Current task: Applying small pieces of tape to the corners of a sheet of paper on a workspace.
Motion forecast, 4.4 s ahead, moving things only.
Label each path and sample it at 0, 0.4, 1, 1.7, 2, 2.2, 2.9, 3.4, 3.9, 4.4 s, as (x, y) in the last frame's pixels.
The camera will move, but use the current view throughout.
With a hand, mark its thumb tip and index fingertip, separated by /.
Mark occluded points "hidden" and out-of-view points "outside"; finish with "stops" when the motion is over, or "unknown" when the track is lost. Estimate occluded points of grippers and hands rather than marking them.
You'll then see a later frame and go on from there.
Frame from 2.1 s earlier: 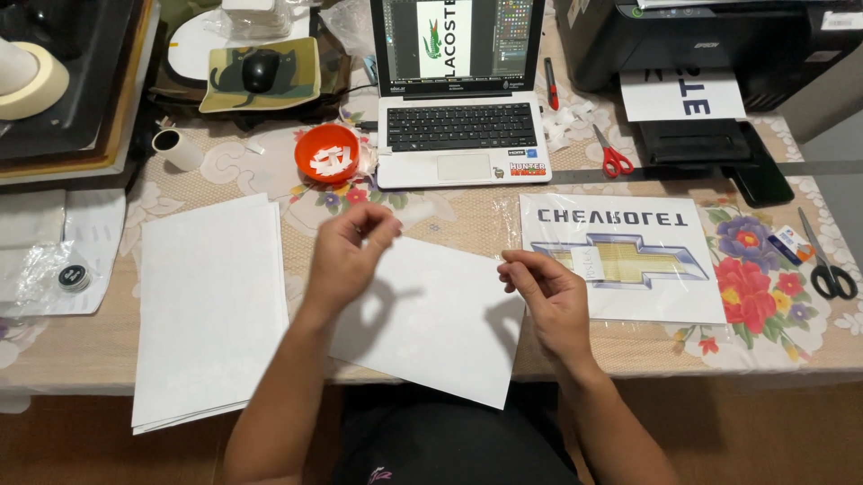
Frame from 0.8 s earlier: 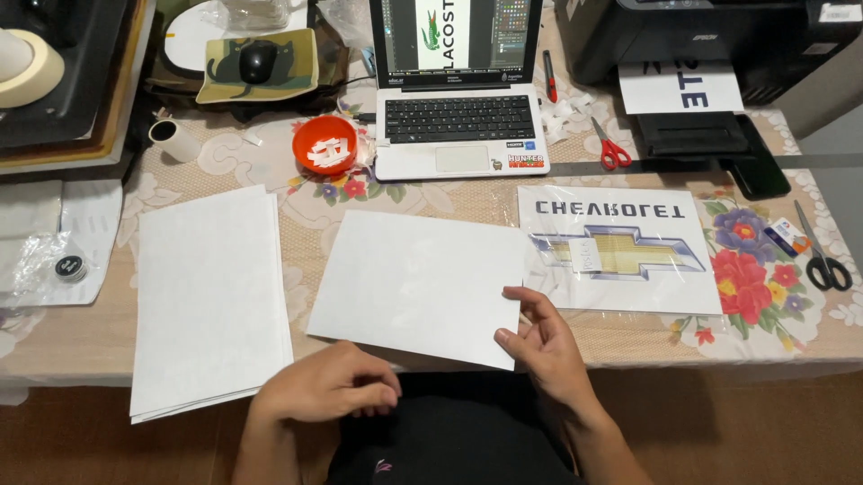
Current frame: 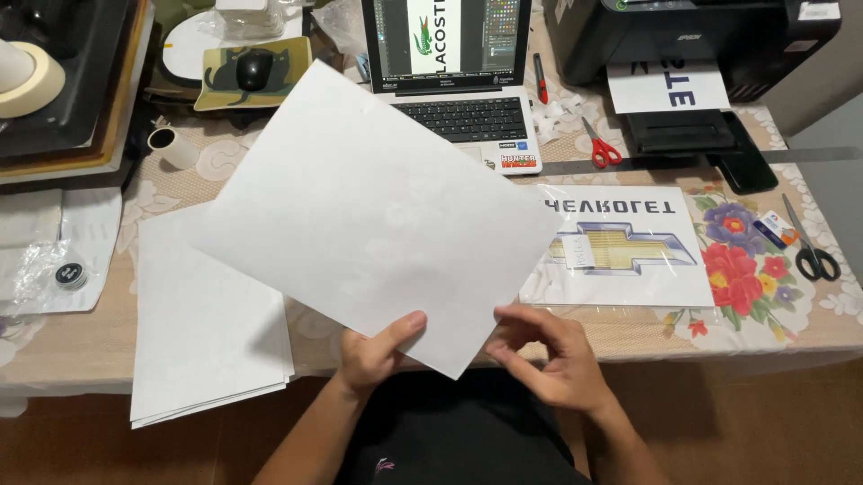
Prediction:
white sheet of paper: (382, 216) (385, 199) (425, 249) (430, 264) (428, 262) (422, 259) (425, 270) (415, 265) (416, 263) (406, 254)
left hand: (417, 317)/(414, 281) (375, 301)/(377, 267) (360, 289)/(365, 276) (378, 274)/(393, 253) (381, 268)/(392, 241) (382, 261)/(382, 243) (380, 274)/(387, 249) (368, 270)/(376, 244) (369, 268)/(378, 238) (366, 258)/(363, 239)
right hand: (495, 353)/(497, 311) (553, 285)/(570, 283) (503, 374)/(497, 346) (483, 370)/(506, 373) (472, 362)/(502, 357) (475, 367)/(491, 352) (471, 367)/(505, 367) (469, 365)/(496, 364) (457, 364)/(484, 360) (461, 365)/(473, 351)

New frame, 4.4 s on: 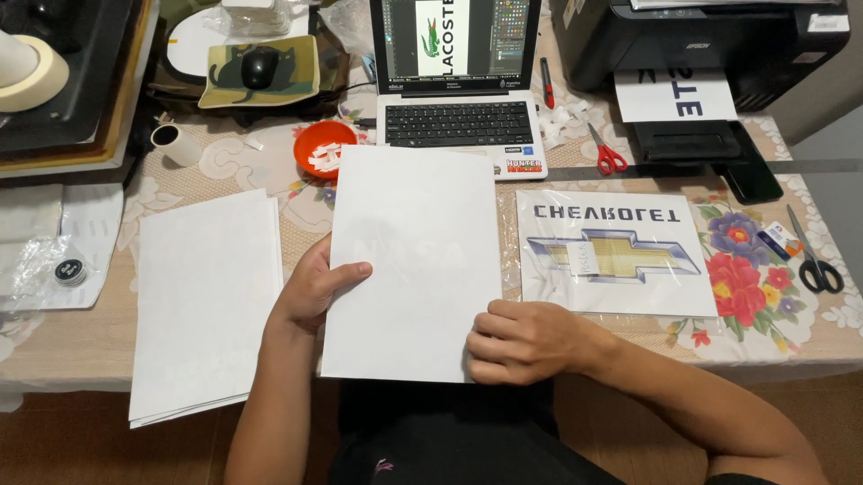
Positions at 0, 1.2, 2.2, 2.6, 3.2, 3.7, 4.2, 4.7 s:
white sheet of paper: (413, 260) (421, 243) (417, 251) (413, 250) (418, 249) (413, 248) (421, 245) (408, 235)
left hand: (372, 263)/(370, 244) (378, 242)/(385, 212) (379, 246)/(386, 222) (375, 246)/(381, 218) (379, 246)/(387, 215) (373, 244)/(380, 212) (381, 245)/(386, 210) (367, 237)/(374, 209)
right hand: (468, 373)/(479, 358) (481, 326)/(499, 330) (461, 316)/(468, 321) (461, 316)/(472, 322) (456, 320)/(482, 326) (473, 311)/(475, 311) (483, 307)/(490, 314) (497, 294)/(479, 290)

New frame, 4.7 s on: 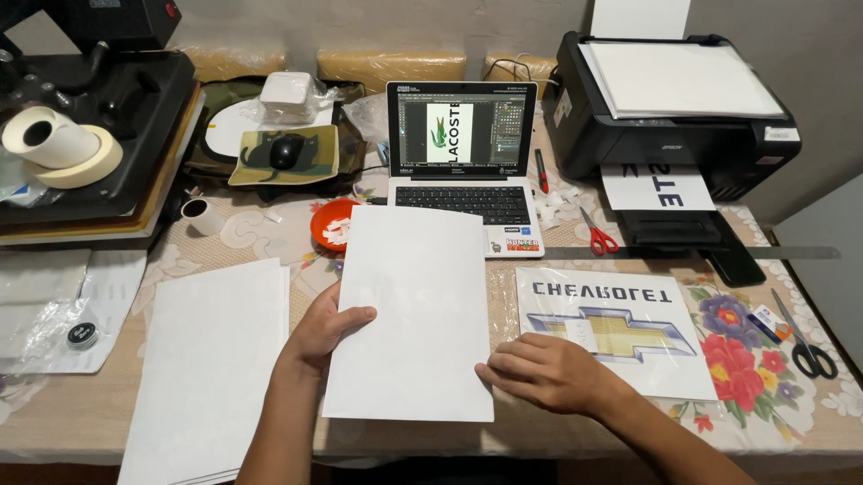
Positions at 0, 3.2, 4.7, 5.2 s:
white sheet of paper: (413, 310) (414, 322) (426, 332) (429, 221)
left hand: (375, 311)/(382, 284) (369, 476)/(379, 464) (378, 303)/(355, 292) (312, 270)/(369, 238)
right hand: (498, 374)/(481, 369) (530, 438)/(532, 442) (472, 297)/(464, 285) (495, 201)/(489, 196)

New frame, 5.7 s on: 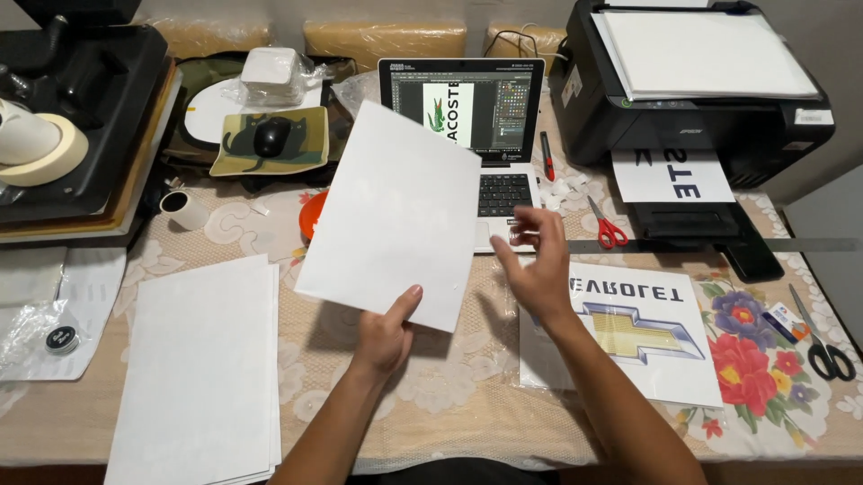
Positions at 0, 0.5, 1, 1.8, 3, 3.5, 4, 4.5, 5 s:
white sheet of paper: (394, 216) (401, 262) (407, 265) (407, 255) (461, 261) (427, 300) (466, 354) stops
small piece of white tape: hidden hidden hidden hidden hidden hidden (557, 336) (502, 292) (474, 284)
left hand: (417, 303)/(411, 276) (427, 321)/(424, 300) (437, 325)/(443, 327) (425, 298)/(419, 296) (448, 333)/(444, 298) (420, 384)/(412, 349) (398, 400)/(366, 357) (353, 294)/(348, 266) (365, 239)/(369, 237)
right hand: (491, 240)/(509, 219) (452, 324)/(449, 323) (445, 324)/(462, 329) (460, 330)/(468, 327) (485, 322)/(463, 311) (541, 314)/(540, 283) (566, 345)/(559, 343) (508, 299)/(512, 277) (478, 289)/(476, 280)

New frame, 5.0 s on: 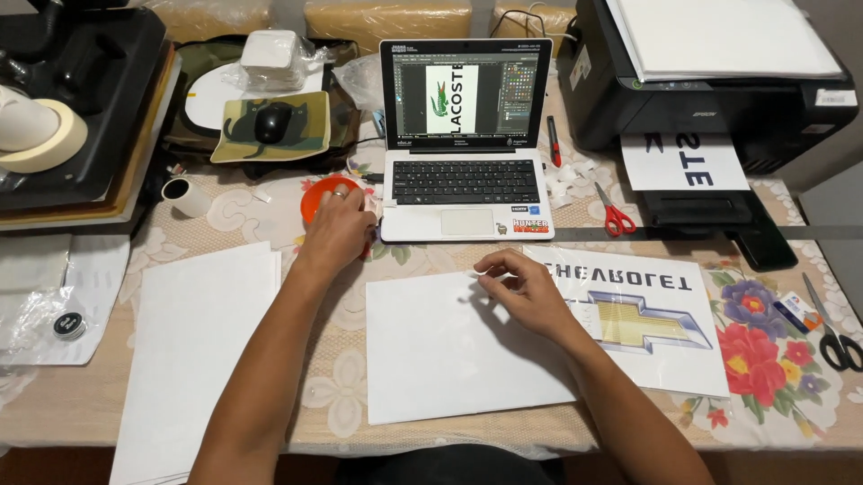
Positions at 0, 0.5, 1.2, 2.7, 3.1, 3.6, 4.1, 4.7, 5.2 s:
left hand: (367, 229)/(371, 226) (413, 243)/(418, 240) (461, 289)/(460, 281) (463, 280)/(460, 276) (468, 282)/(463, 280) (469, 288)/(464, 280) (470, 292)/(467, 276) (464, 292)/(469, 282) (467, 293)/(454, 280)

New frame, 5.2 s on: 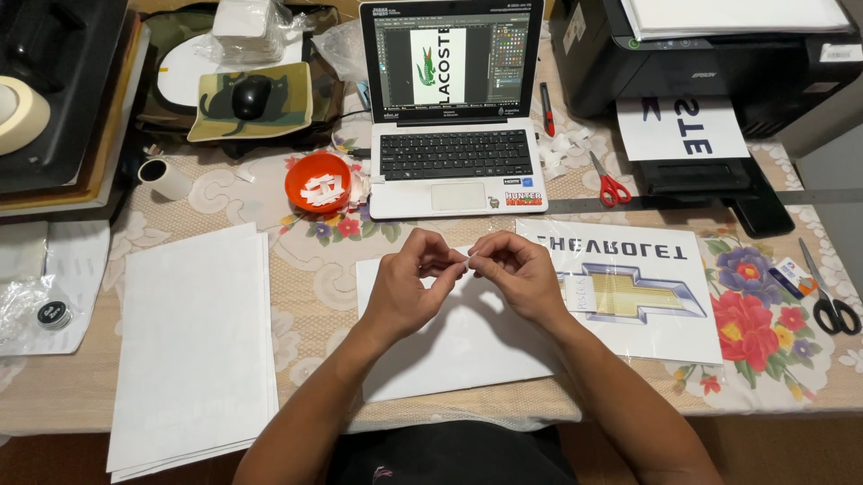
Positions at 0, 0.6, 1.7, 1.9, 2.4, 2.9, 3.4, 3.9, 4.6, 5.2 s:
small piece of white tape: (468, 260) (468, 260) (469, 260) (470, 260) (470, 262) (470, 265) (470, 269) (470, 272) (471, 274) (474, 279)
right hand: (472, 261)/(479, 258) (473, 261)/(481, 258) (471, 263)/(480, 261) (471, 263)/(480, 261) (472, 266)/(481, 261) (471, 270)/(484, 267) (471, 275)/(484, 273) (473, 277)/(488, 273) stops

